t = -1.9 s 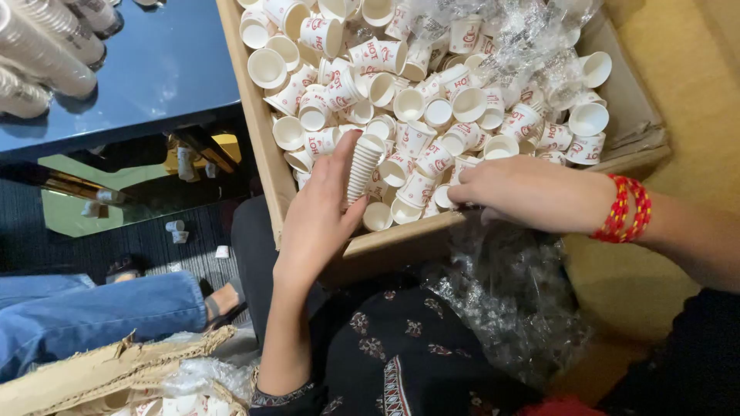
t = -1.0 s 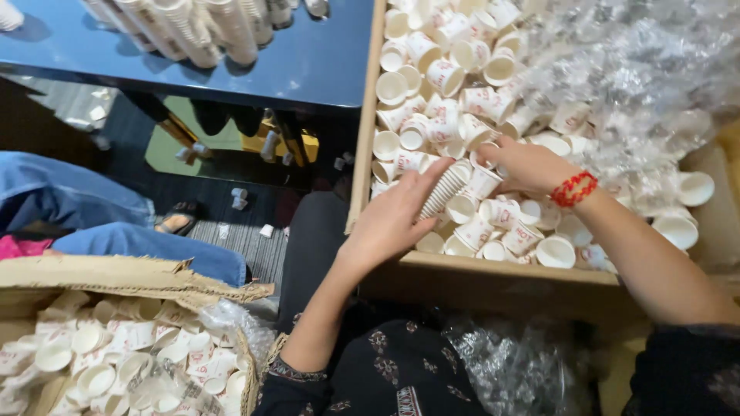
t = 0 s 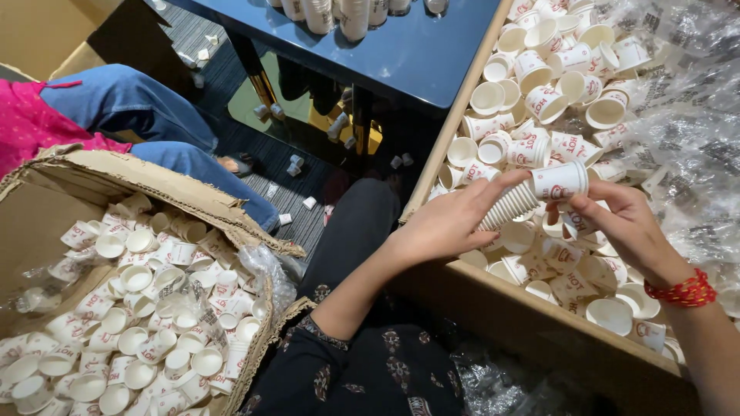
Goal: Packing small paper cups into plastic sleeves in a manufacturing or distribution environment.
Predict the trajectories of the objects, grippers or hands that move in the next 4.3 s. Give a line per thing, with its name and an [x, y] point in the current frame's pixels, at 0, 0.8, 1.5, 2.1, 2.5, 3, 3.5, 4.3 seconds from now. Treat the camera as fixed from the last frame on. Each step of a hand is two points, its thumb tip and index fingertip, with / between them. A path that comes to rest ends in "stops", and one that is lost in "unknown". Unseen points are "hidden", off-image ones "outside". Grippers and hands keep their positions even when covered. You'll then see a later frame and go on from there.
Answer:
white paper cup with red print: [580, 221] [599, 197] [549, 188] hidden hidden hidden hidden hidden
white paper cup with red print: hidden hidden hidden [541, 145] [541, 145] [541, 145] [551, 148] [564, 166]
left hand: [496, 238]/[521, 166] [482, 243]/[539, 178] [500, 242]/[535, 168] [493, 242]/[544, 178] [488, 241]/[538, 167] [485, 237]/[536, 167] [482, 235]/[534, 169] [489, 225]/[525, 156]
right hand: [576, 199]/[555, 203] [618, 185]/[596, 172] [558, 204]/[563, 164] [553, 226]/[556, 182] [559, 192]/[570, 154] [517, 238]/[518, 206] [555, 190]/[579, 161] [585, 187]/[576, 186]

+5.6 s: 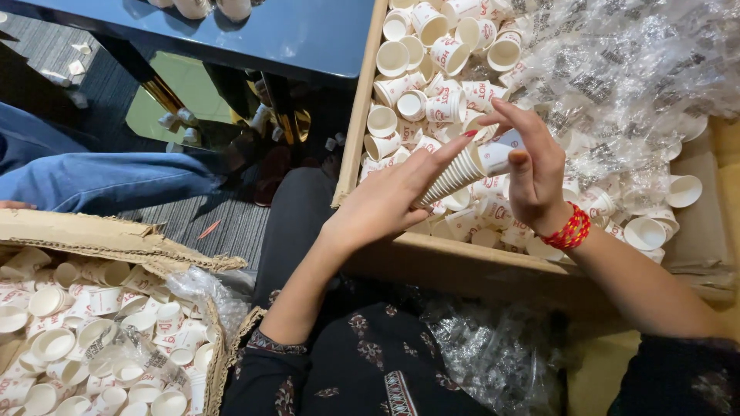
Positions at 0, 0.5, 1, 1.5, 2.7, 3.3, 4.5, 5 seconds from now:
tall stack of paper cups: [451, 177] [453, 180] [435, 151] [430, 145] [412, 140] [413, 145] [396, 134] [376, 123]
left hand: [429, 218]/[464, 132] [424, 216]/[455, 143] [443, 190]/[416, 104] [436, 172]/[401, 103] [421, 171]/[392, 103] [423, 181]/[392, 108] [408, 165]/[370, 98] [390, 157]/[344, 89]
right hand: [515, 151]/[496, 102] [474, 193]/[455, 116] unknown

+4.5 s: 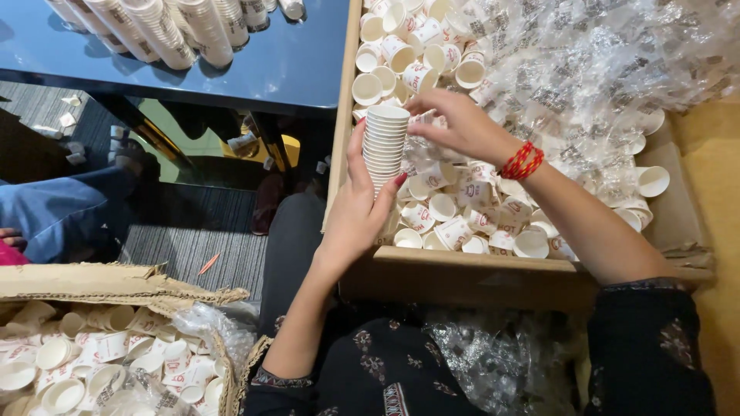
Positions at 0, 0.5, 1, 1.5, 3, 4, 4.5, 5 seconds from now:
tall stack of paper cups: [384, 150] [367, 141] [314, 88] [287, 34] [256, 35] stops
clear plastic sleeve: hidden hidden hidden hidden [333, 198] [311, 186] [383, 167] [328, 151]
left hand: [397, 177]/[358, 120] [380, 171]/[334, 115] [293, 79]/[299, 72] [270, 48]/[297, 35] [303, 78]/[291, 76] [305, 85]/[311, 72] [282, 129]/[299, 129] [301, 103]/[306, 94]
right hand: [411, 131]/[411, 110] [405, 200]/[399, 168] [409, 204]/[399, 177] [410, 208]/[404, 181] [332, 94]/[317, 73] [322, 96]/[325, 81] [329, 66]/[330, 65] [317, 53]/[319, 59]

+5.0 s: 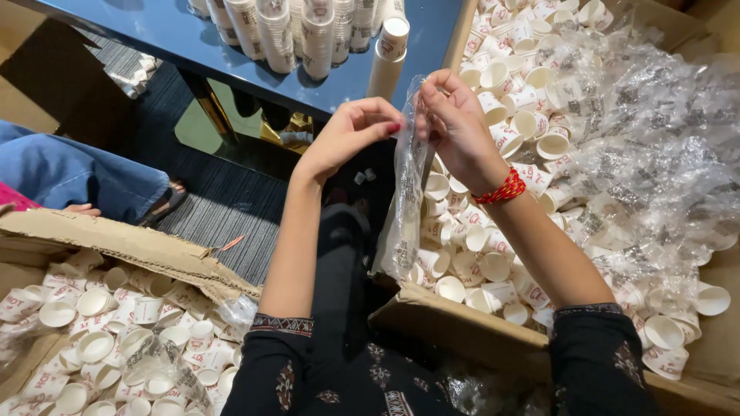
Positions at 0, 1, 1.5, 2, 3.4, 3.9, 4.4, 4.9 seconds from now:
tall stack of paper cups: [387, 60] [387, 70] [366, 78] [575, 156] [600, 202] [589, 201] [618, 191] [650, 216]
clear plastic sleeve: [406, 179] [393, 66] [355, 77] [552, 168] [568, 213] [562, 212] [599, 197] [632, 226]
left hand: [394, 125]/[400, 117] [363, 96]/[358, 96] [371, 86]/[369, 80] [570, 69]/[564, 67] [617, 127]/[605, 127] [601, 126]/[592, 129] [576, 131]/[570, 135] [576, 152]/[571, 154]
right hand: [429, 85]/[427, 89] [393, 103]/[396, 100] [393, 70]/[400, 63] [606, 96]/[602, 98] [651, 148]/[599, 146] [633, 161]/[588, 159] [616, 153]/[591, 147] [618, 168]/[602, 161]

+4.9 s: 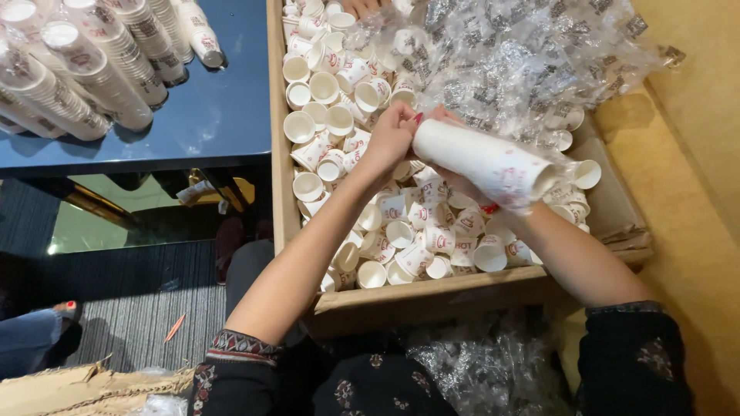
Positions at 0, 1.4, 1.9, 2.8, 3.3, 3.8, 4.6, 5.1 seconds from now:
tall stack of paper cups: [483, 159] [452, 135] [440, 140] [430, 101] [313, 110] outside [20, 87] outside
clear plastic sleeve: [493, 164] [451, 136] [439, 142] [430, 101] [306, 103] outside [20, 87] outside
left hand: [419, 120]/[417, 123] [442, 101]/[456, 104] [437, 95]/[446, 100] [458, 127]/[433, 83] [395, 91]/[401, 94] [107, 98]/[72, 130] [118, 94]/outside [86, 78]/outside
right hand: [452, 122]/[439, 120] [466, 95]/[463, 99] unknown

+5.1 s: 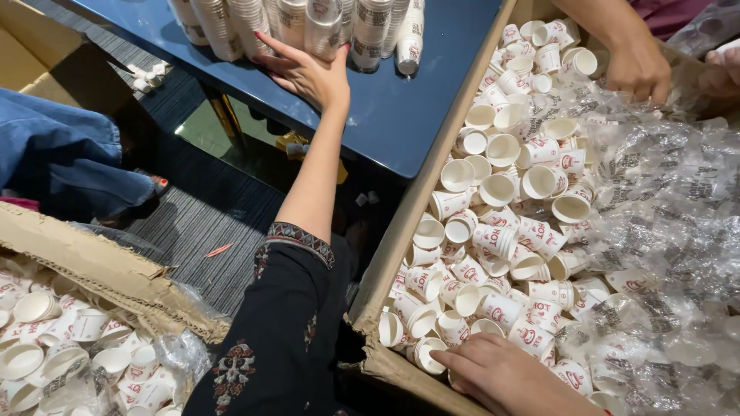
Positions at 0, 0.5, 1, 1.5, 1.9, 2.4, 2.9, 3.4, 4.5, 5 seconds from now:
tall stack of paper cups: [324, 25] [316, 30] [317, 66] stops
clear plastic sleeve: [324, 25] [316, 30] [317, 66] stops
left hand: [348, 42]/[257, 38] [343, 52]/[255, 41] [376, 118]/[356, 86] [473, 320]/[488, 276] [458, 309]/[465, 287] [462, 333]/[475, 284] [456, 315]/[452, 281] [457, 317]/[451, 278] [457, 332]/[455, 297] [457, 329]/[456, 296]
right hand: [457, 386]/[439, 354] [459, 384]/[445, 353] [463, 367]/[448, 329] [465, 344]/[459, 324] [430, 324]/[432, 293] [480, 300]/[472, 283] [526, 299]/[522, 273] [513, 283]/[517, 246] [475, 294]/[475, 257] [490, 293]/[482, 260]

